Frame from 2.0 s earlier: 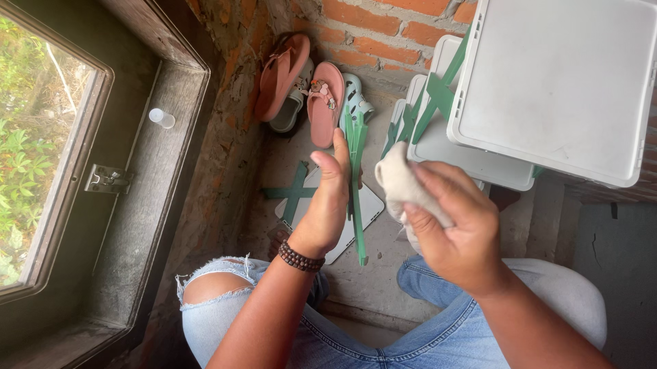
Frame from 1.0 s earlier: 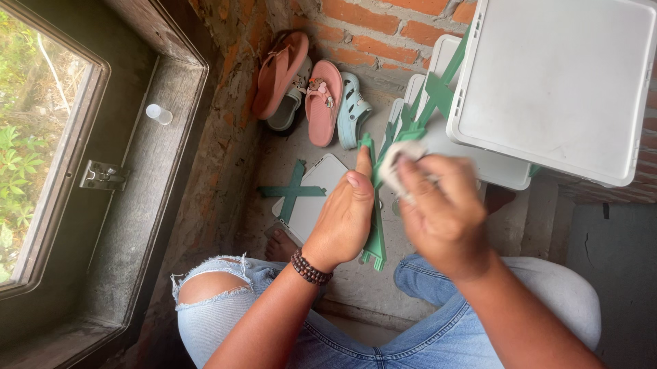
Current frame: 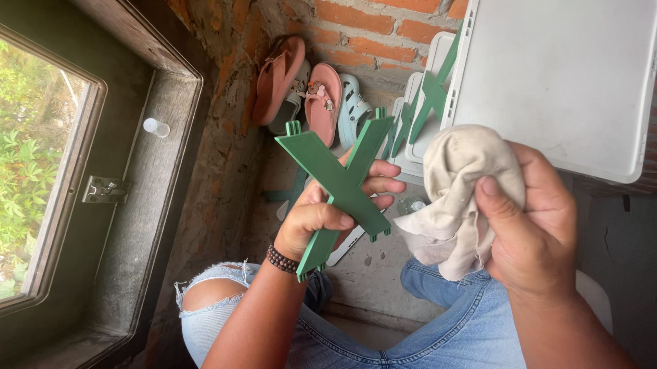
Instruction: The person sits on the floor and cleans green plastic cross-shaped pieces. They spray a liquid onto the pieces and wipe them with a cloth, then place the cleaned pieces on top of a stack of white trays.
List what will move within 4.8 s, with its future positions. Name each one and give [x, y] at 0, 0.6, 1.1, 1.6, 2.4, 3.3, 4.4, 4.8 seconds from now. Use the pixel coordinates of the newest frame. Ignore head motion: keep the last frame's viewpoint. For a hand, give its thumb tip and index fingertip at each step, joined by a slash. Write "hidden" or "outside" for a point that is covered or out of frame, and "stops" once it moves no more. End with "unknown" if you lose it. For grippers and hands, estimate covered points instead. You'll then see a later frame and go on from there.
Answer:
green plastic cross piece: [346, 191] [379, 214] [357, 199] [358, 182] [382, 210] [323, 185] [368, 212] [371, 219]
off-white cloth: [460, 197] [411, 171] [522, 167] [439, 184] [428, 211] [432, 197] [405, 167] [412, 157]
left hand: [339, 224]/[380, 148] [369, 265]/[403, 188] [335, 250]/[409, 161] [375, 184]/[326, 129] [355, 186]/[390, 156] [281, 156]/[349, 139] [385, 234]/[401, 164] [377, 242]/[403, 169]
right hand: [484, 178]/[476, 154] [414, 171]/[427, 150] [569, 172]/[591, 145] [446, 198]/[460, 151] [416, 199]/[403, 162] [465, 191]/[455, 148] [396, 201]/[415, 169] [419, 198]/[420, 193]

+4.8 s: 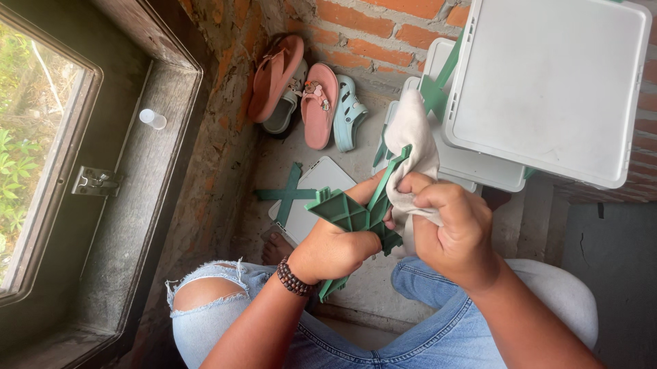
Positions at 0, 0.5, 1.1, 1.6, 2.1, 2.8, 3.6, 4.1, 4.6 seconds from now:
green plastic cross piece: [370, 220] [365, 215] [350, 212] [358, 217] [352, 212] [369, 219] [378, 218] [379, 217] [352, 221]
off-white cloth: [413, 159] [402, 157] [452, 220] [445, 216] [432, 212] [404, 237] [414, 241] [406, 252] [445, 242]
left hand: [376, 243]/[402, 171] [375, 238]/[398, 165] [338, 215]/[383, 180] [297, 170]/[396, 183] [295, 171]/[389, 169] [349, 214]/[393, 165] [380, 233]/[406, 171] [378, 228]/[401, 170] [302, 187]/[385, 206]
right hand: [418, 200]/[421, 195] [410, 201]/[407, 192] [488, 188]/[485, 180] [483, 191]/[462, 186] [438, 215]/[438, 190] [401, 207]/[405, 198] [404, 214]/[408, 213] [394, 221]/[398, 224] [439, 215]/[441, 212]

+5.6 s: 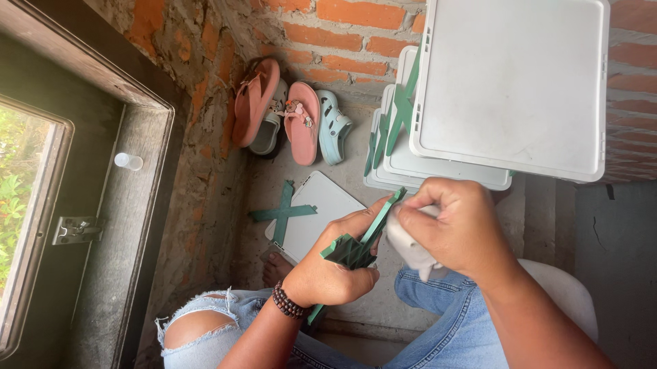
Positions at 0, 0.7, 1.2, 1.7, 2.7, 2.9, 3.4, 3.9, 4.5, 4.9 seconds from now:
green plastic cross piece: [359, 249] [348, 244] [353, 242] [361, 241] [344, 245] [336, 245] [351, 241] [354, 239] [348, 238] [338, 240]
off-white cloth: [413, 241] [431, 241] [394, 246] [400, 242] [419, 237] [424, 244] [382, 237] [388, 227] [416, 233] [407, 244]
left hand: [368, 275]/[393, 194] [360, 277]/[383, 193] [372, 270]/[385, 196] [363, 273]/[385, 183] [281, 236]/[387, 234] [248, 217]/[372, 230] [303, 219]/[385, 191] [305, 205]/[381, 187] [293, 218]/[378, 180] [249, 202]/[377, 179]
right hand: [402, 213]/[407, 214] [421, 217]/[415, 207] [386, 222]/[383, 217] [395, 207]/[401, 207] [429, 197]/[432, 200] [426, 205]/[425, 204] [369, 225]/[371, 219] [381, 222]/[379, 215] [404, 210]/[406, 202] [396, 244]/[397, 215]

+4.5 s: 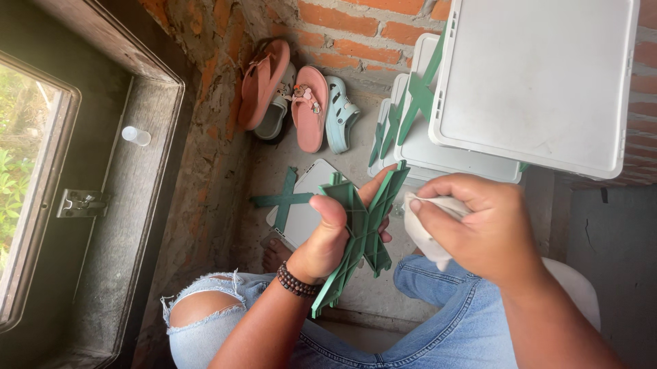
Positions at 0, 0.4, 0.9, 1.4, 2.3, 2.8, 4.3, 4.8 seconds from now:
green plastic cross piece: [362, 230] [352, 231] [354, 228] [356, 229] [368, 230] [364, 227] [372, 231] [380, 231]
off-white cloth: [431, 228] [424, 237] [416, 245] [397, 244] [379, 221] [388, 267] [408, 245] [416, 245]
left hand: [310, 205]/[392, 173] [264, 187]/[392, 172] [276, 185]/[393, 171] [314, 189]/[394, 172] [340, 194]/[397, 174] [344, 219]/[379, 161] [358, 216]/[398, 168] [376, 229]/[394, 167]
right hand: [420, 204]/[422, 196] [413, 237]/[415, 208] [415, 242]/[410, 224] [374, 249]/[368, 224] [382, 218]/[390, 226] [370, 238]/[380, 233] [392, 222]/[394, 204] [402, 217]/[402, 207]

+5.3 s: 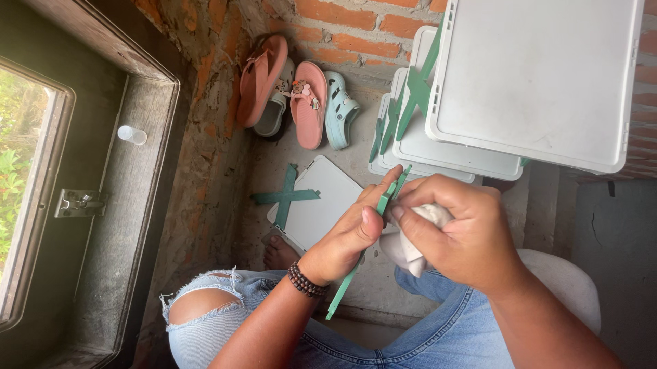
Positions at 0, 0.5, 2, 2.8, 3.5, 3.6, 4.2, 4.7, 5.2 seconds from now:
green plastic cross piece: [374, 228] [375, 234] [374, 234] [377, 234] [378, 225] [384, 223] [393, 229] [390, 230] [382, 221]
off-white cloth: [415, 238] [415, 236] [413, 243] [418, 238] [446, 222] [438, 216] [409, 223] [417, 216] [436, 215]
left hand: [371, 214]/[395, 172] [369, 213]/[413, 186] [373, 206]/[412, 199] [384, 207]/[398, 174] [361, 207]/[404, 187] [371, 205]/[403, 191] [395, 214]/[410, 209] [394, 211]/[405, 197] [377, 207]/[404, 194]
right hand: [402, 212]/[406, 207] [401, 212]/[404, 206] [399, 214]/[401, 205] [411, 206]/[412, 198] [448, 194]/[450, 174] [427, 204]/[433, 185] [397, 185]/[398, 178] [408, 184]/[408, 176] [430, 198]/[431, 177]

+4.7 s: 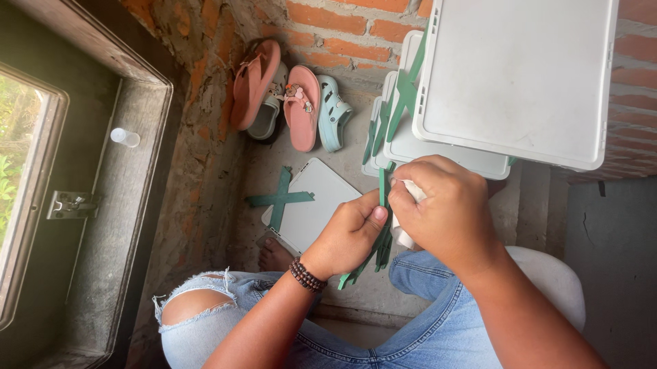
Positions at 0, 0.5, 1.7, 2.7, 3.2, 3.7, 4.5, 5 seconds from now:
green plastic cross piece: [383, 228] [374, 219] [380, 208] [377, 211] [373, 211] [363, 197] [307, 168] [312, 169]
off-white cloth: [408, 213] [425, 211] [406, 220] [438, 207] [390, 221] [424, 234] [422, 229] [402, 208]
left hand: [386, 209]/[397, 195] [369, 205]/[395, 192] [383, 212]/[394, 173] [370, 201]/[393, 191] [377, 206]/[386, 183] [351, 188]/[374, 167] [264, 168]/[298, 126] [272, 169]/[299, 129]
right hand: [399, 181]/[398, 174] [419, 194]/[420, 174] [398, 189]/[410, 185] [437, 174]/[451, 174] [392, 188]/[391, 181] [447, 171]/[439, 157] [458, 199]/[449, 197] [396, 205]/[393, 191]

